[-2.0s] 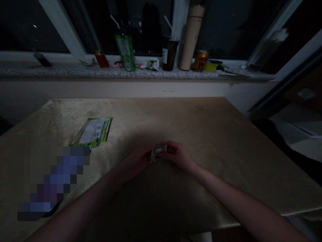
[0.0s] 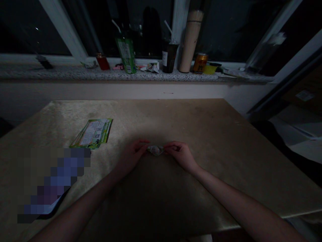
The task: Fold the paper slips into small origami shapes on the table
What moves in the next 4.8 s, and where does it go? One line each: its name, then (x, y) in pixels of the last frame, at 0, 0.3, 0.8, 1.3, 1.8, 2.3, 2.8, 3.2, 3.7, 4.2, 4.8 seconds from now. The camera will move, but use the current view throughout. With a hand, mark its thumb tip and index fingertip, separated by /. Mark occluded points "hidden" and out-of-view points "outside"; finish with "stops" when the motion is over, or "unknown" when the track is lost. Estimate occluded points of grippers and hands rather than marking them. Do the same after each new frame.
small folded paper origami shape: (155, 150) (156, 150) (155, 150) (158, 141) (155, 128) stops
green and white printed paper slip: (96, 132) (96, 132) (96, 132) (96, 132) (96, 132) (96, 132) (96, 132) (96, 132) (96, 132) (98, 135) (105, 134)
left hand: (148, 146)/(150, 144) (147, 149)/(150, 153) (146, 150)/(149, 151) (148, 147)/(147, 146) (148, 148)/(149, 147) (147, 148)/(149, 147) (144, 149)/(146, 148) (126, 146)/(130, 144) (105, 146)/(101, 129) (99, 151)/(100, 134) (101, 145)/(106, 136)
right hand: (165, 149)/(164, 149) (167, 152)/(164, 151) (166, 152)/(163, 150) (168, 145)/(165, 146) (165, 130)/(161, 131) (166, 130)/(161, 129) (166, 139)/(163, 139) (153, 144)/(151, 146) (129, 143)/(126, 143) (105, 149)/(101, 137) (111, 142)/(106, 141)

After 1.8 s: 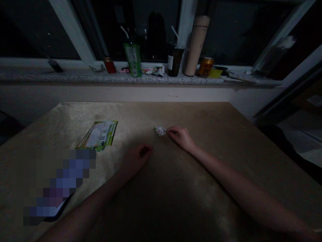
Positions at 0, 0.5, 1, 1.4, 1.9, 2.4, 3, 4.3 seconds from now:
green and white printed paper slip: (102, 134) (102, 134) (102, 134) (102, 134) (102, 134) (103, 137) (110, 136) (157, 153)
left hand: (152, 151)/(153, 150) (152, 152)/(153, 151) (148, 152)/(150, 151) (130, 148)/(134, 146) (109, 148)/(106, 131) (104, 153)/(105, 136) (106, 147)/(111, 138) (150, 167)/(156, 161)
right hand: (170, 133)/(166, 134) (170, 133)/(166, 133) (171, 142)/(168, 142) (158, 147)/(155, 149) (133, 146)/(130, 146) (110, 151)/(106, 139) (116, 144)/(111, 143) (171, 167)/(163, 165)

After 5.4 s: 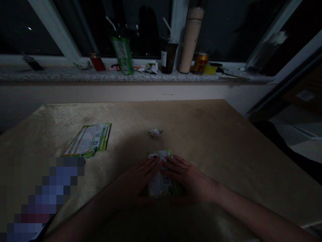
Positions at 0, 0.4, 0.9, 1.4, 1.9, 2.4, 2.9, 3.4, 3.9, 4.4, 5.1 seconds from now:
green and white printed paper slip: (160, 173) (159, 168) (160, 166) (160, 163) stops
left hand: (156, 201)/(162, 165) (153, 187)/(162, 166) (150, 178)/(157, 155) (153, 186)/(160, 169) (152, 196)/(160, 169) (152, 196)/(160, 169) (151, 195)/(159, 169) (152, 195)/(160, 169) (153, 196)/(161, 169) (153, 197)/(160, 169) (155, 203)/(159, 168)
right hand: (173, 207)/(160, 173) (170, 183)/(165, 179) (165, 160)/(167, 161) (164, 154)/(168, 155) (165, 154)/(167, 155) (165, 154)/(168, 155) (165, 154)/(168, 155) (165, 155)/(168, 152) (174, 182)/(166, 170) (171, 189)/(165, 174) (165, 194)/(159, 176)

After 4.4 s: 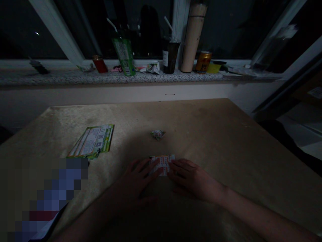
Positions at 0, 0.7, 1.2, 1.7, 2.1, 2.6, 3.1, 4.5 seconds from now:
green and white printed paper slip: (162, 165) (163, 165) (162, 164) (161, 164) (162, 164) (162, 158) stops
right hand: (174, 191)/(168, 175) (168, 196)/(162, 177) (170, 192)/(161, 177) (168, 190)/(159, 177) (173, 192)/(162, 177) (175, 182)/(163, 168) (180, 180)/(169, 167) (176, 178)/(169, 171)

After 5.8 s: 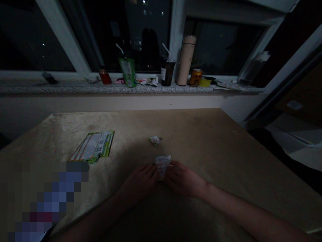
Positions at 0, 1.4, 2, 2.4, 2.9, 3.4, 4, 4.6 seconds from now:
green and white printed paper slip: (163, 167) (162, 161) stops
left hand: (155, 176)/(159, 174) (157, 159)/(154, 165) (156, 160)/(154, 165) (156, 160)/(154, 164) (156, 160)/(154, 163) (156, 160)/(154, 163) (156, 160)/(155, 159) (154, 181)/(161, 167)
right hand: (166, 181)/(165, 181) (164, 157)/(170, 163) (165, 157)/(169, 159) (167, 155)/(170, 159) (167, 155)/(170, 159) (167, 156)/(170, 158) (167, 157)/(168, 158) (168, 157)/(167, 159)

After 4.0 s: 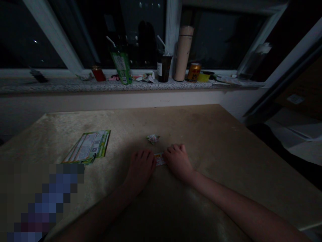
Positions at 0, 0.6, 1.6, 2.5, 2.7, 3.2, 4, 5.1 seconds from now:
green and white printed paper slip: (159, 159) (159, 159) (159, 158) (160, 159) (159, 159) (160, 158) (160, 159) (152, 159)
left hand: (154, 159)/(153, 158) (152, 180)/(159, 166) (154, 182)/(159, 166) (154, 183)/(159, 166) (155, 182)/(160, 167) (153, 185)/(160, 167) (150, 185)/(158, 169) (145, 173)/(147, 157)
right hand: (165, 155)/(166, 157) (166, 156)/(166, 157) (165, 183)/(156, 166) (168, 174)/(161, 165) (165, 175)/(161, 164) (165, 177)/(161, 167) (175, 167)/(168, 166) (157, 160)/(148, 157)

